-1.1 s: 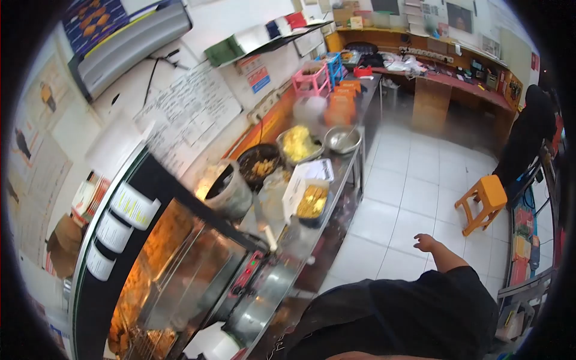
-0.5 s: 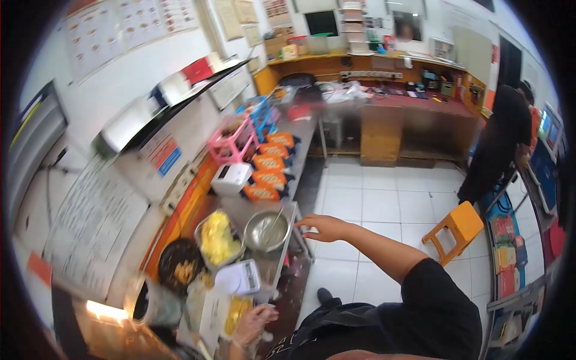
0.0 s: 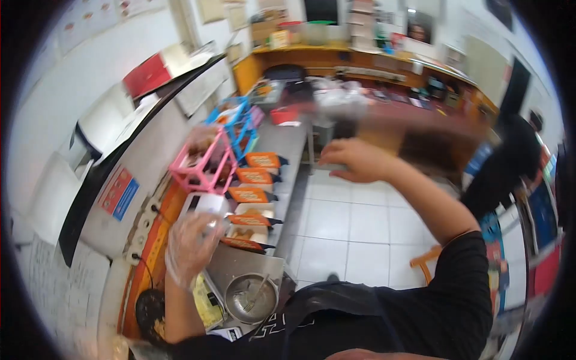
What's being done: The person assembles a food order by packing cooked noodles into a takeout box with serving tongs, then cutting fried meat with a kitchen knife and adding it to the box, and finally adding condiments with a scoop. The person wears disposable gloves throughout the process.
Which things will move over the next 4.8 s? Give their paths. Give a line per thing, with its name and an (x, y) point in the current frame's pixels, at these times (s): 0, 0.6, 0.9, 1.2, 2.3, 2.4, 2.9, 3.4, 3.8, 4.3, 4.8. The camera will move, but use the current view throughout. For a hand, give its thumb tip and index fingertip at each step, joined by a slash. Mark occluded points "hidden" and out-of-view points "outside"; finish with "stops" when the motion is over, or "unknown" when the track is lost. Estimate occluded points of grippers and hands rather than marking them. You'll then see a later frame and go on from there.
red and white takeout box: (178, 60) (178, 55) (167, 56) (178, 54) (290, 169) (308, 148) (337, 144) (374, 155) (371, 176) (395, 333) outside
left hand: (223, 230)/(217, 221) (207, 102)/(202, 97) (200, 85)/(198, 76) (193, 69)/(185, 69) (282, 173)/(283, 175) (282, 176)/(286, 177) (303, 161)/(315, 164) (361, 164)/(363, 168) (360, 186)/(357, 193) (398, 345)/(391, 339) outside
right hand: (333, 173)/(324, 164) (178, 80)/(180, 79) (164, 74)/(164, 73) (182, 52)/(181, 55) (331, 115)/(322, 108) (335, 128)/(321, 132) (351, 139)/(345, 145) (395, 146)/(387, 145) (401, 156)/(392, 161) (404, 249)/(392, 249) (375, 262)/(372, 255)

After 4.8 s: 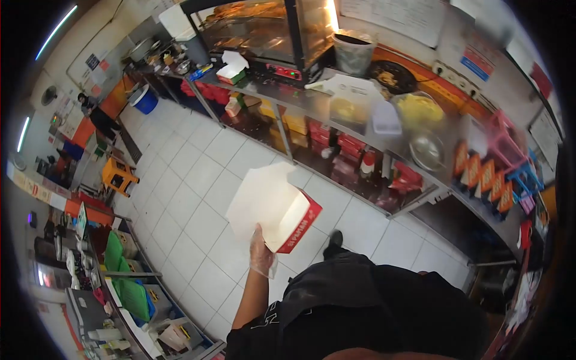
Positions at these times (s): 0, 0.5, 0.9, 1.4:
red and white takeout box: (275, 211) (217, 151) (220, 117) (230, 86)
left hand: (257, 226)/(269, 219) (208, 153)/(224, 149) (202, 121)/(209, 129) (216, 91)/(221, 93)
right hand: (410, 280)/(414, 280) (302, 142)/(302, 141) (250, 112)/(249, 121) (239, 78)/(244, 79)

